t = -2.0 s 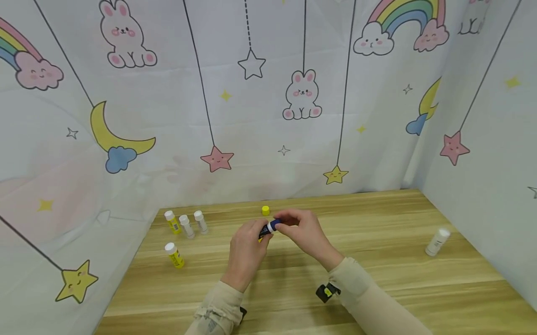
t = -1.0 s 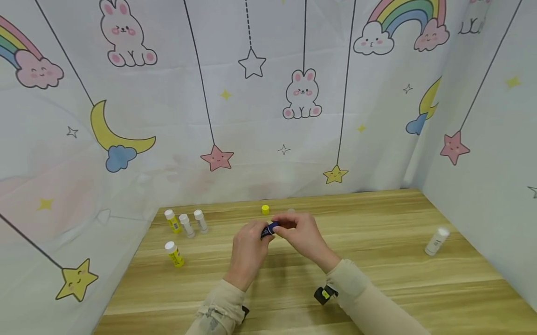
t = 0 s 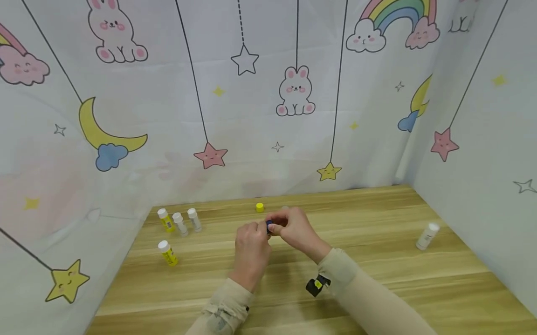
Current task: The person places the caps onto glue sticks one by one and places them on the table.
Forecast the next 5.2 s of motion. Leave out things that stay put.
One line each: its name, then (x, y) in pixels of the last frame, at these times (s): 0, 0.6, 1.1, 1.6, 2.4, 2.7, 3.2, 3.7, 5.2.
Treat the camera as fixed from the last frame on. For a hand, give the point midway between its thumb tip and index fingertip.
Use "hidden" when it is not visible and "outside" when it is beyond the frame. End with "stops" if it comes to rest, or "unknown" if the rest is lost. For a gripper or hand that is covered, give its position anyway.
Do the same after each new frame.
dark blue glue stick: (268, 229) (269, 230) (282, 241) (295, 246) (328, 253) (337, 253) (353, 251) (376, 252) (412, 245)
dark blue cap: (270, 225) (277, 223) (292, 230) (306, 234) (338, 240) (347, 240) (363, 237) (385, 237) (418, 232)
left hand: (263, 230) (269, 224) (231, 212) (214, 211) (185, 217) (181, 223) (179, 231) (170, 240) (166, 249)
right hand: (261, 223) (270, 219) (285, 227) (297, 231) (328, 237) (337, 237) (351, 235) (371, 238) (402, 233)

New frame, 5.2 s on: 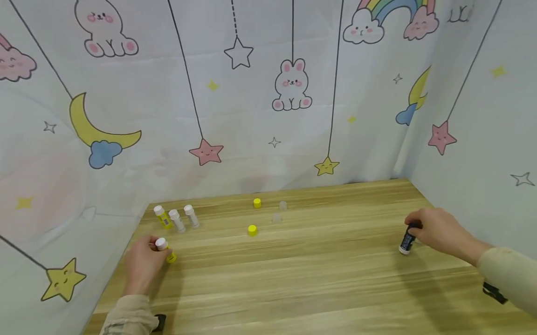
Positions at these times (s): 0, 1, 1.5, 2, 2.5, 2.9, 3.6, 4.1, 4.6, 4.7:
yellow glue stick: (166, 250) (166, 249) (168, 247) (170, 243) (172, 240) (175, 238) (179, 233) (183, 230) (185, 226) (186, 226)
left hand: (163, 246) (164, 247) (167, 244) (169, 239) (171, 235) (173, 233) (179, 229) (183, 229) stops
right hand: (399, 228) (401, 221) (402, 221) (404, 213) (383, 203) (360, 206) (334, 210) (310, 212) (289, 217) (285, 217)

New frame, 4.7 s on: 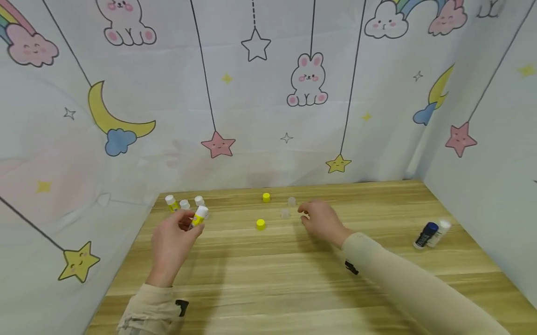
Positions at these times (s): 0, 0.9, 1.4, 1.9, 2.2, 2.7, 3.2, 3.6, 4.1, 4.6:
yellow glue stick: (199, 218) (205, 214) (210, 213) (213, 215) (214, 214) (220, 214) (228, 213) (234, 212) (243, 214) (248, 217)
yellow cap: (261, 224) (261, 224) (261, 224) (260, 223) (261, 222) (263, 217) (267, 214) (271, 211) (274, 206) (273, 205)
left hand: (197, 219) (203, 215) (208, 215) (211, 215) (213, 215) (219, 214) (227, 212) (233, 211) (242, 215) (248, 218)
right hand: (295, 214) (271, 217) (258, 220) (251, 224) (252, 222) (255, 217) (260, 213) (265, 208) (270, 203) (269, 202)

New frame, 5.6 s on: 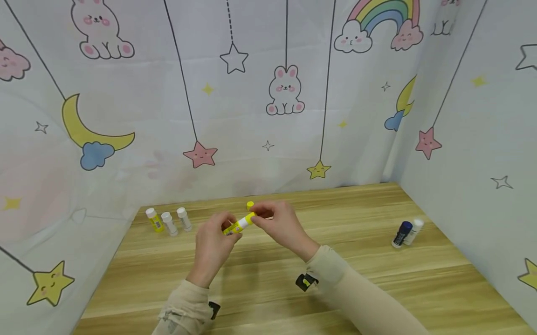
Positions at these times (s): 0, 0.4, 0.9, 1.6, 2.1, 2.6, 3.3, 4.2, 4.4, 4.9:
yellow glue stick: (236, 226) (236, 227) (236, 227) (237, 229) (239, 229) (242, 229) (249, 229) (280, 241) (288, 244) (307, 248)
yellow cap: (250, 218) (250, 217) (249, 219) (248, 221) (249, 223) (248, 223) (255, 222) (290, 229) (298, 231) (316, 234)
left hand: (235, 228) (236, 228) (237, 228) (239, 229) (239, 230) (240, 230) (246, 230) (211, 211) (203, 208) (191, 202)
right hand: (246, 214) (246, 214) (245, 215) (244, 218) (244, 219) (243, 221) (248, 222) (280, 230) (287, 233) (305, 236)

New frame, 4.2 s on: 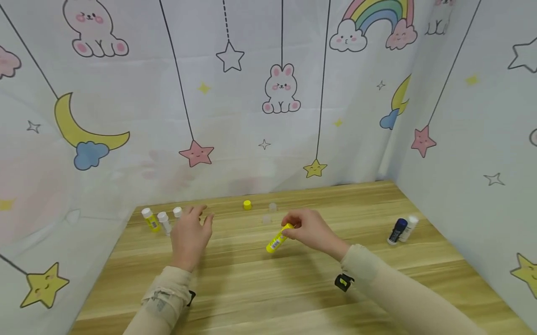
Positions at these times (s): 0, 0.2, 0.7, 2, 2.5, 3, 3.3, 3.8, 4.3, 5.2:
yellow glue stick: (278, 240) (285, 243) (304, 247) (338, 252) (356, 242) (367, 234) (376, 231) (381, 232) stops
yellow cap: (288, 228) (295, 230) (313, 232) (345, 237) (362, 228) (373, 221) (380, 219) (383, 220) stops
white glue stick: (179, 213) (179, 213) hidden hidden hidden (200, 220) (211, 225) (223, 231) (234, 232) (242, 237)
left hand: (208, 210) (200, 208) (188, 202) (181, 218) (181, 218) (197, 215) (206, 218) (216, 224) (226, 226) (228, 225)
right hand: (278, 229) (285, 231) (302, 235) (333, 238) (349, 231) (360, 223) (367, 222) (372, 222) (373, 223) (331, 204)

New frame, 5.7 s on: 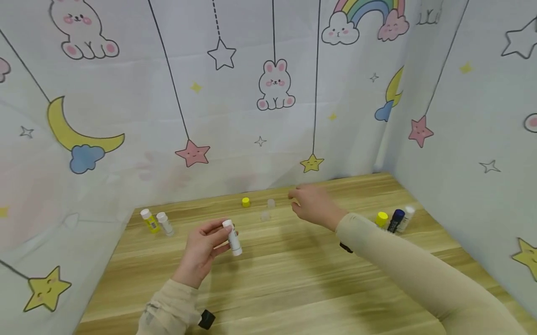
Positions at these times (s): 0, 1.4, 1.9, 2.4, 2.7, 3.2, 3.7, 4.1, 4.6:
white glue stick: (232, 238) (231, 233) (234, 231) (235, 229) (236, 228) (238, 227) stops
clear cap: (265, 216) (261, 216) (259, 210) (257, 210) (256, 210) (253, 215) (249, 220) stops
left hand: (226, 222) (232, 230) (237, 229) (238, 225) (239, 224) (242, 224) (243, 224) stops
right hand: (286, 201) (258, 216) (251, 211) (248, 210) (247, 209) (246, 214) (243, 218) (243, 220) (243, 224)

